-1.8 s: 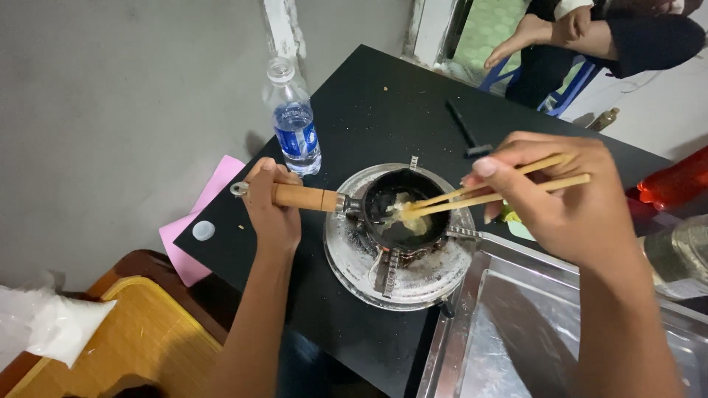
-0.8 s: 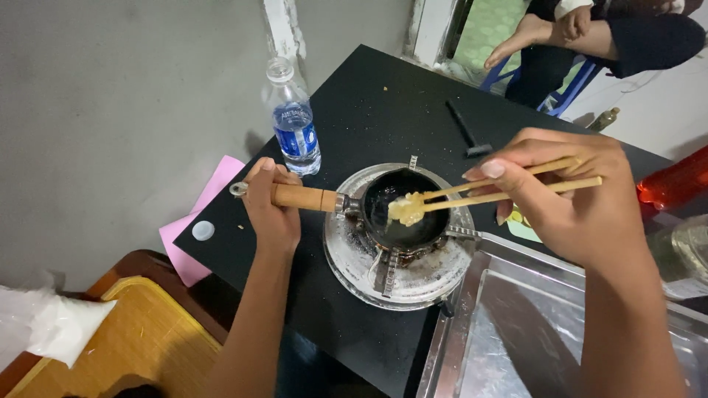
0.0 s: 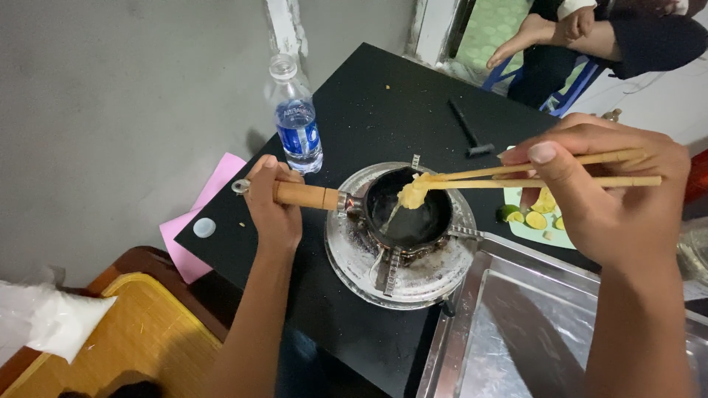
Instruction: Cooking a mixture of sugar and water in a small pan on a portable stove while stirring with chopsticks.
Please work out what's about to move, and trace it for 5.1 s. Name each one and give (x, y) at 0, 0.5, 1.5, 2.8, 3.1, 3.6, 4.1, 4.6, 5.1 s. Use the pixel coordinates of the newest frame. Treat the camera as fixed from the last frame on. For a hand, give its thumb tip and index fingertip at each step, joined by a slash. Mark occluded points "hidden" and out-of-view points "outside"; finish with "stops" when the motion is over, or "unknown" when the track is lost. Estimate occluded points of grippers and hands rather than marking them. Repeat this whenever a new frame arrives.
pair of wooden chopsticks: (539, 176) (550, 177) (484, 189) (526, 180) (484, 189) (510, 179) (476, 197) (496, 187) (481, 188)
sticky yellow sugar lump: (414, 193) (411, 208) (411, 214) (404, 212) (395, 211) (409, 211) (409, 216) (398, 220) (401, 207)
right hand: (529, 138)/(513, 158) (545, 135)/(524, 151) (462, 178)/(455, 196) (511, 152)/(501, 165) (471, 174)/(463, 184) (505, 143)/(490, 164) (457, 178)/(449, 192) (477, 168)/(471, 185) (466, 164)/(461, 187)

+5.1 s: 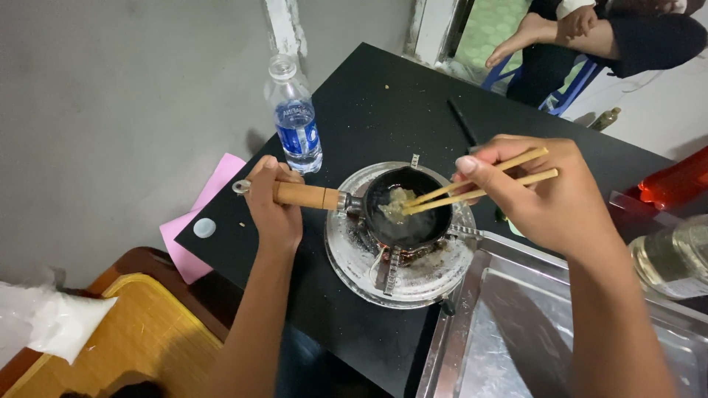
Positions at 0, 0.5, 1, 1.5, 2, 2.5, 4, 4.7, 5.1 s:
pair of wooden chopsticks: (479, 186) (493, 178) (490, 179) (487, 181) (475, 187) (491, 178) (483, 181) (507, 184) (493, 188)
left hand: (274, 162)/(277, 188) (273, 163)/(277, 190) (273, 162)/(277, 189) (273, 164)/(277, 190) (273, 163)/(275, 189) (272, 163)/(279, 189) (273, 163)/(277, 189) (259, 163)/(284, 189) (243, 164)/(288, 176)
right hand: (465, 162)/(459, 184) (475, 155)/(468, 174) (476, 158)/(471, 164) (474, 158)/(466, 167) (459, 153)/(451, 176) (484, 150)/(467, 163) (469, 164)/(461, 181) (499, 147)/(485, 183) (487, 156)/(477, 186)

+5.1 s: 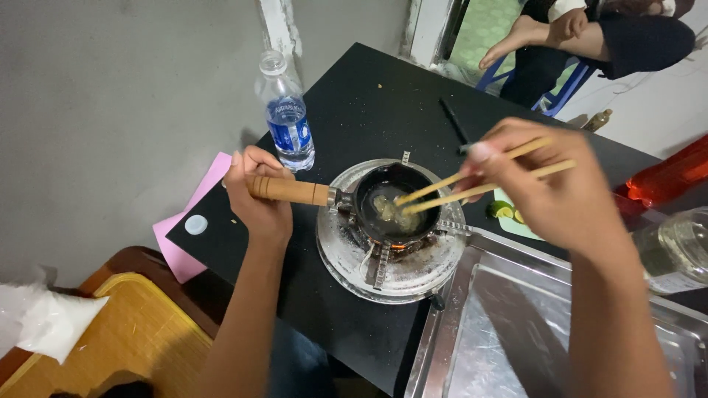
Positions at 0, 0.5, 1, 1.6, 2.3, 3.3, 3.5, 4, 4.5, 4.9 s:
pair of wooden chopsticks: (481, 181) (542, 179) (530, 256) (495, 281) (538, 201) (459, 189) (465, 189) (510, 178) (479, 187) (456, 194)
sticky yellow sugar lump: (394, 212) (394, 214) (394, 214) (394, 214) (394, 214) (381, 204) (389, 205) (402, 212) (401, 212) (388, 211)
left hand: (235, 159)/(280, 172) (235, 159)/(284, 176) (240, 160)/(284, 181) (248, 161)/(281, 181) (246, 161)/(278, 181) (254, 160)/(277, 185) stops
right hand: (475, 149)/(466, 180) (532, 132)/(514, 173) (501, 225)/(510, 266) (465, 256)/(474, 292) (523, 169)/(510, 188) (443, 166)/(440, 183) (445, 169)/(442, 184) (497, 141)/(484, 163) (459, 163)/(455, 178) (438, 177)/(431, 191)

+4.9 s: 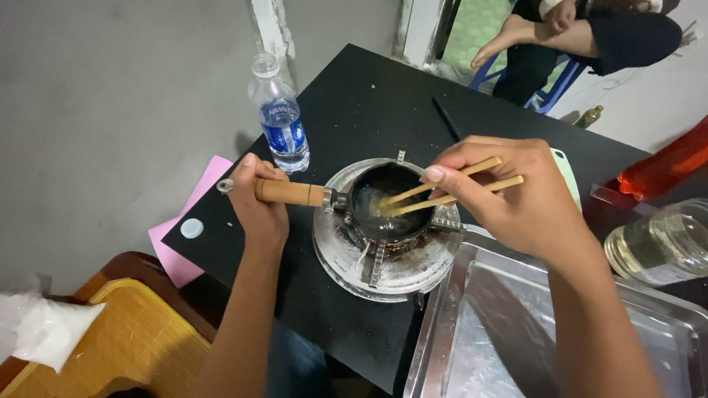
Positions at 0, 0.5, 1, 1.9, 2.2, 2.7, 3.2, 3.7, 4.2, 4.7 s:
pair of wooden chopsticks: (450, 190) (450, 188) (483, 179) (493, 167) (464, 188) (481, 176) (468, 189) (498, 174) (509, 180) (471, 191)
sticky yellow sugar lump: (384, 209) (383, 203) (394, 200) (390, 208) (389, 210) (374, 215) (399, 212) (391, 210) stops
left hand: (251, 162)/(273, 186) (253, 165)/(273, 184) (253, 163)/(273, 185) (252, 163)/(272, 187) (254, 164)/(274, 187) (251, 163)/(270, 187) (254, 166)/(270, 191) (227, 163)/(276, 179) (206, 169)/(268, 178) (214, 168)/(275, 181)
right hand: (432, 174)/(426, 188) (432, 171)/(431, 182) (472, 148)/(461, 168) (489, 130)/(478, 160) (442, 169)/(438, 188) (473, 143)/(462, 169) (448, 162)/(445, 189) (487, 137)/(476, 162) (487, 154)/(483, 159) (446, 175)/(438, 173)

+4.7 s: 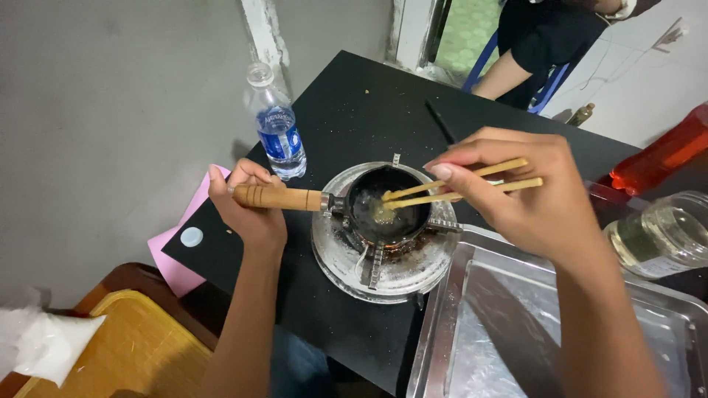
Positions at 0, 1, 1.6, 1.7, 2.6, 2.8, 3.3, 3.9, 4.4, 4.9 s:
pair of wooden chopsticks: (460, 187) (466, 183) (452, 195) (459, 191) (451, 192) (447, 193) (448, 197) (441, 197) (461, 190) (475, 180)
sticky yellow sugar lump: (384, 212) (385, 207) (378, 220) (376, 220) (383, 217) (378, 216) (380, 221) (381, 215) (385, 205) (386, 195)
left hand: (211, 173)/(271, 185) (234, 170)/(272, 186) stops
right hand: (435, 173)/(428, 171) (442, 169)/(440, 166) (421, 189)/(419, 187) (428, 185)/(424, 181) (424, 179)/(419, 181) (421, 180)/(415, 185) (420, 186)/(417, 191) (412, 193)/(408, 189) (432, 185)/(431, 174) (448, 174)/(449, 162)

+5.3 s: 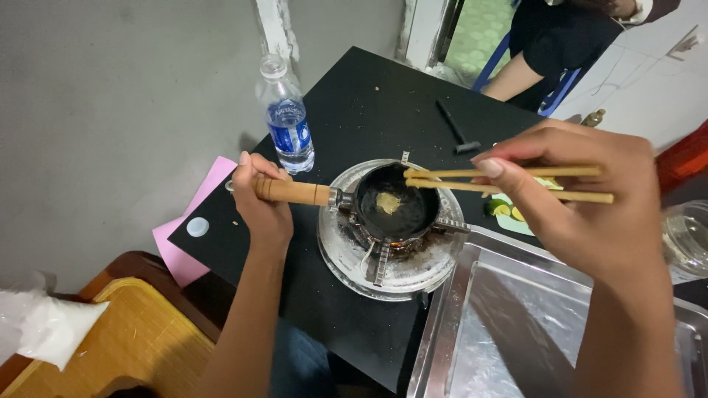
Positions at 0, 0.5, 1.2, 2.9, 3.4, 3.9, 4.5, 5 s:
pair of wooden chopsticks: (507, 182) (490, 185) (507, 174) (458, 366) stops
left hand: (245, 161)/(279, 182) (214, 168)/(274, 177) (206, 170)/(269, 179) outside outside outside (635, 387)/outside (642, 381)/outside
right hand: (479, 165)/(480, 164) (470, 164)/(468, 172) (499, 144)/(492, 152) outside outside outside outside outside

